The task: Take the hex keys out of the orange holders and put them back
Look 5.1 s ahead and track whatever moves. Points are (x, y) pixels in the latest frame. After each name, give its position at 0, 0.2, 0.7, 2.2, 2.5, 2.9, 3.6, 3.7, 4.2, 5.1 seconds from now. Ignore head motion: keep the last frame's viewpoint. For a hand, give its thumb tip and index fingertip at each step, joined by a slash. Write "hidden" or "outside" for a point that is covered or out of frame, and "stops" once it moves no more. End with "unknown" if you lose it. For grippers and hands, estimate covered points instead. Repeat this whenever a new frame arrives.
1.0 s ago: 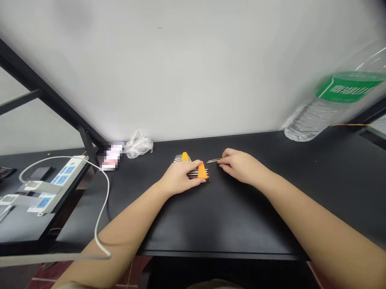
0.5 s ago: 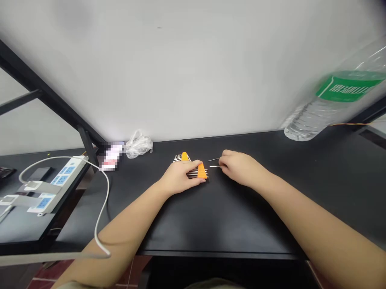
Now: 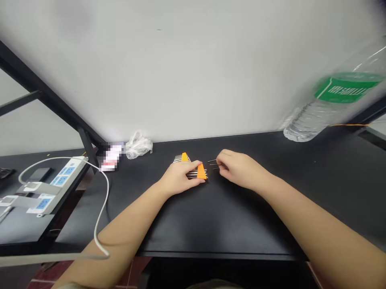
tiny silver hex key: (212, 161) (212, 161) (212, 161) hidden hidden hidden hidden hidden (220, 168) (211, 167)
left hand: (203, 182)/(204, 165) (203, 181)/(204, 165) (203, 182)/(204, 165) (205, 183)/(206, 167) (205, 183)/(205, 167) (205, 183)/(205, 166) (208, 188)/(210, 167) (208, 188)/(211, 167) (206, 185)/(208, 165) (206, 185)/(207, 166)
right hand: (224, 167)/(223, 169) (221, 168)/(218, 171) (219, 168)/(216, 173) (220, 166)/(217, 170) (221, 164)/(216, 170) (221, 165)/(214, 169) (210, 172)/(210, 176) (211, 171)/(211, 178) (229, 173)/(229, 174) (222, 170)/(220, 175)

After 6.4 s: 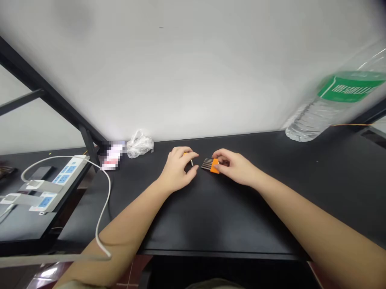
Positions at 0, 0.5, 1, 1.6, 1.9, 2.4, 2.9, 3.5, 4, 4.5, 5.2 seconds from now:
orange hex key holder: (215, 166) (229, 153) (235, 150) stops
orange hex key holder: (187, 157) (187, 159) (200, 166) (203, 168) (202, 167) (209, 168) (205, 167) (197, 169) stops
bunch of silver hex keys: (184, 160) (191, 163) (195, 168) (198, 170) (197, 168) (203, 170) (215, 163) (223, 172) (231, 176) (230, 172) (222, 173)
left hand: (196, 168)/(198, 156) (189, 165)/(189, 150) (202, 175)/(202, 156) (204, 178)/(206, 158) (203, 176)/(204, 156) (211, 178)/(209, 155) (209, 177)/(205, 154) (202, 178)/(199, 156) stops
right hand: (216, 166)/(213, 160) (228, 158)/(224, 152) (210, 173)/(203, 157) (206, 179)/(199, 162) (205, 174)/(203, 170) (208, 155)/(209, 168) (215, 150)/(220, 163) (217, 155)/(228, 163) (216, 162)/(225, 167) (228, 160)/(231, 161) (228, 168)/(223, 167)

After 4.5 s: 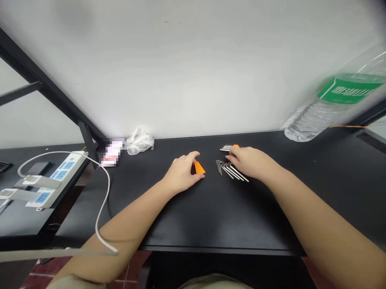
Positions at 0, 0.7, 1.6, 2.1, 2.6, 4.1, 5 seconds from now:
bunch of silver hex keys: (232, 170) (225, 169) (218, 161) stops
right hand: (229, 159)/(232, 159) (229, 166)/(224, 165) (226, 168)/(224, 171) (224, 167)/(222, 170) (216, 172)/(213, 172) (224, 172)/(217, 172) (224, 168)/(215, 169)

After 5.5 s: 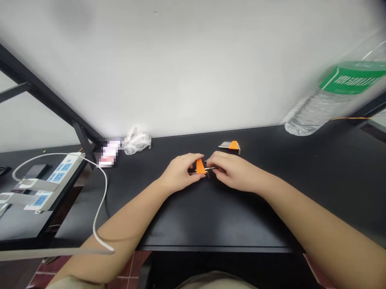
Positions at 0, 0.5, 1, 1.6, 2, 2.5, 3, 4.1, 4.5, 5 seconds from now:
medium silver hex key: hidden (216, 160) (215, 167) (210, 167) (210, 168) (207, 171) hidden hidden hidden hidden
medium silver hex key: hidden hidden hidden hidden hidden hidden (216, 159) (207, 169) hidden hidden
right hand: (218, 172)/(211, 172) (222, 162)/(219, 162) (226, 169)/(227, 171) (222, 168)/(222, 171) (220, 167)/(221, 172) (214, 174)/(208, 175) (224, 161)/(221, 162) (213, 170)/(208, 172) (223, 160)/(220, 161) (228, 165)/(228, 168)

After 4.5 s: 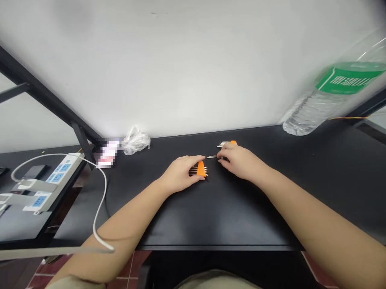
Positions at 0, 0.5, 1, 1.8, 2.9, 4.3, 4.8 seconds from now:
thin silver hex key: (214, 157) (217, 162) (209, 165) (206, 165) hidden hidden hidden
small silver hex key: hidden hidden hidden hidden (217, 160) (208, 164) (209, 162)
right hand: (222, 160)/(219, 160) (227, 165)/(227, 168) (221, 168)/(221, 171) (216, 166)/(210, 170) (227, 164)/(227, 166) (215, 166)/(208, 170) (214, 160)/(213, 163)

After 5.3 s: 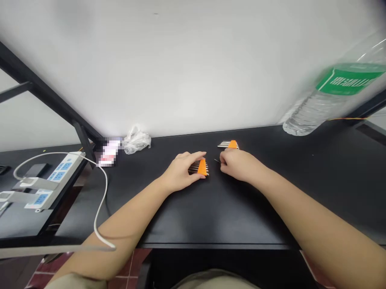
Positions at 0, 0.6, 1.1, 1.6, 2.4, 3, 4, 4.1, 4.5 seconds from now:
orange hex key holder: (233, 144) (233, 144) (233, 144) (233, 144) (233, 144) (233, 144) (206, 169) (205, 169) (208, 167)
orange hex key holder: (202, 167) (202, 167) (202, 168) (206, 170) (206, 168) (202, 163) (184, 152) stops
tiny silver hex key: (218, 161) (209, 163) (209, 162) (209, 160) hidden hidden hidden hidden hidden
left hand: (204, 178)/(206, 154) (204, 177)/(206, 153) (205, 179)/(205, 153) (210, 182)/(209, 153) (209, 179)/(205, 151) (206, 174)/(201, 151) (209, 181)/(208, 164) (209, 180)/(207, 165) (213, 178)/(210, 165)
right hand: (225, 164)/(226, 166) (219, 166)/(220, 169) (219, 164)/(214, 168) (210, 160)/(212, 164) (211, 175)/(203, 171) (207, 168)/(207, 167) (209, 177)/(204, 167) (209, 175)/(204, 166) (207, 153)/(209, 158)

